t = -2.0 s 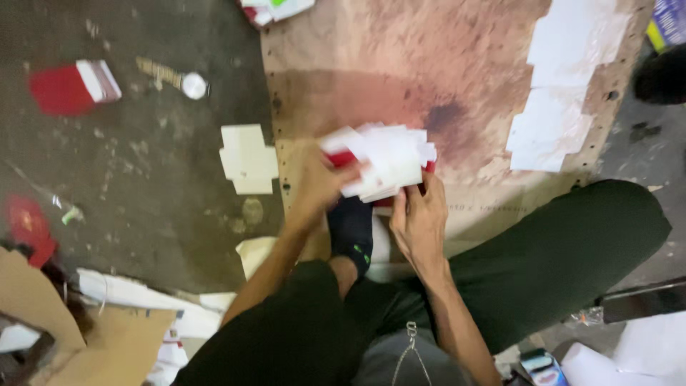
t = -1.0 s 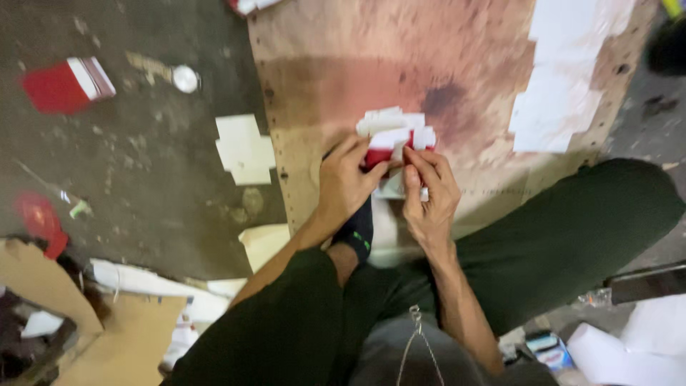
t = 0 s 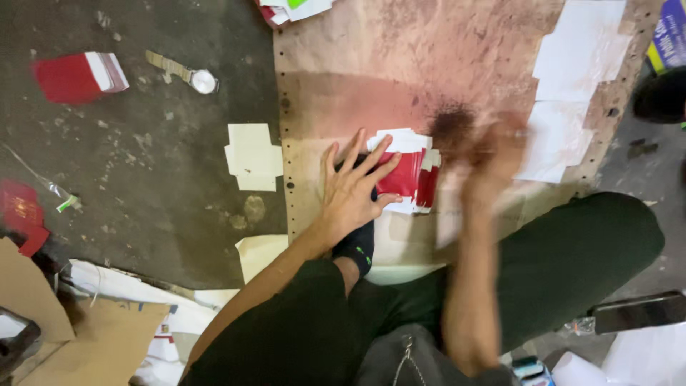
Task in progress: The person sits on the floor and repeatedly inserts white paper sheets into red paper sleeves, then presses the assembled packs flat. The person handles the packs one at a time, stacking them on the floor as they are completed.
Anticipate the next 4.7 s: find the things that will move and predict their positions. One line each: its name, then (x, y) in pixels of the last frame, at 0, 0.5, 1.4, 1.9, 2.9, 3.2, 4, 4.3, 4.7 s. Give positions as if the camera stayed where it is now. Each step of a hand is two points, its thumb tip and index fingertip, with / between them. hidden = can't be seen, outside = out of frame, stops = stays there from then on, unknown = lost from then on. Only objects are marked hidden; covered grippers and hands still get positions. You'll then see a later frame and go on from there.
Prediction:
stack of red and white paper sleeves: (405, 172) (405, 172) (405, 172) (386, 159) (396, 160) (430, 178) (415, 153) (414, 153) (401, 160)
left hand: (399, 199)/(397, 153) (399, 202)/(402, 146) (391, 178)/(383, 137) (373, 174)/(389, 121) (389, 162)/(395, 151) (412, 179)/(413, 150) (413, 189)/(415, 119) (386, 186)/(412, 130) (401, 172)/(395, 142)
right hand: (491, 130)/(494, 122) (462, 180)/(480, 166) (465, 190)/(492, 167) (398, 182)/(415, 154) (411, 160)/(419, 133) (466, 146)/(463, 121) (436, 202)/(453, 132) (385, 198)/(416, 151) (428, 150)/(435, 127)

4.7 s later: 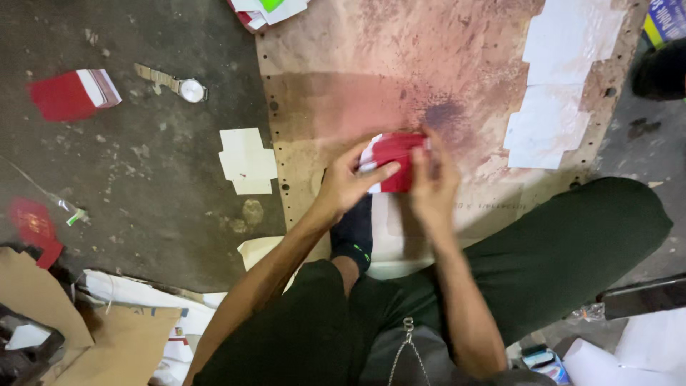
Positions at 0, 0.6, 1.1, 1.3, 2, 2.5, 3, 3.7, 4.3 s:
stack of red and white paper sleeves: (393, 161) (382, 135) (380, 153) (381, 151) (380, 152) (383, 138) (373, 165) (387, 157) (387, 166)
left hand: (394, 172)/(386, 144) (378, 174)/(366, 119) (382, 148)/(374, 117) (360, 128)/(367, 117) (369, 145)/(373, 132) (370, 147)/(369, 135) (374, 166)/(372, 142) (364, 164)/(372, 138) (376, 171)/(382, 155)
right hand: (419, 150)/(424, 128) (378, 192)/(413, 121) (398, 182)/(443, 116) (370, 184)/(415, 130) (385, 184)/(389, 139) (383, 174)/(422, 138) (390, 165)/(397, 130) (384, 190)/(453, 144) (398, 170)/(404, 147)

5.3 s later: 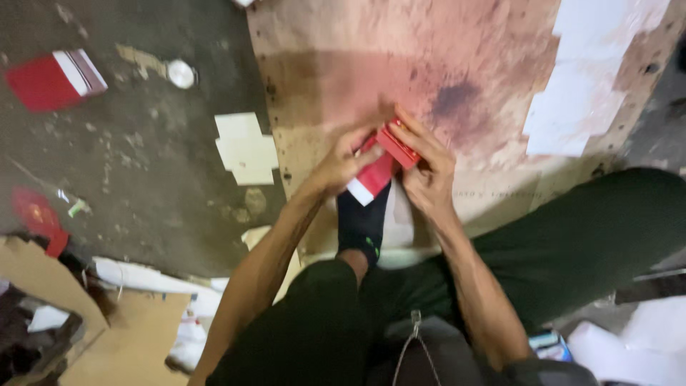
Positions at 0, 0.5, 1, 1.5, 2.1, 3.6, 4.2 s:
stack of red and white paper sleeves: (386, 155) (401, 96) (457, 29) outside outside stops
left hand: (388, 152)/(395, 131) (363, 119)/(378, 84) (399, 76)/(419, 35) (500, 20)/outside (478, 39)/(523, 3) (470, 53)/(499, 6) (480, 66)/outside
right hand: (413, 155)/(408, 120) (408, 124)/(418, 72) (494, 66)/(548, 8) (465, 63)/outside (462, 47)/outside outside (551, 21)/outside

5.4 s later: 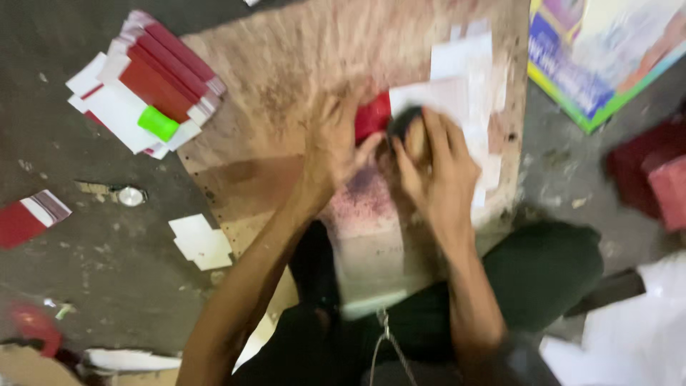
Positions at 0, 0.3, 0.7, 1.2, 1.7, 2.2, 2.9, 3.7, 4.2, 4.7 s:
stack of red and white paper sleeves: (391, 109) (391, 109) (391, 109) (391, 109) (391, 109) (391, 109) (407, 124) (418, 116) (537, 116) (655, 102)
black dauber with wooden handle: (413, 134) (433, 119) (496, 79) (453, 134) (488, 73) (459, 114) (616, 68) stops
left hand: (385, 139)/(371, 82) (393, 137)/(372, 83) (392, 142)/(379, 90) (374, 129)/(401, 97) (367, 137)/(414, 108) (395, 135)/(364, 72) (381, 126)/(385, 89) (382, 124)/(395, 83) (350, 105)/(335, 83) (402, 105)/(416, 73)
right hand: (398, 130)/(429, 94) (420, 115)/(456, 80) (472, 104)/(500, 69) (434, 124)/(464, 88) (468, 88)/(513, 53) (438, 118)/(488, 88) (453, 134)/(442, 102) (402, 140)/(493, 67) (541, 132)/(620, 96) (626, 141)/(685, 118)

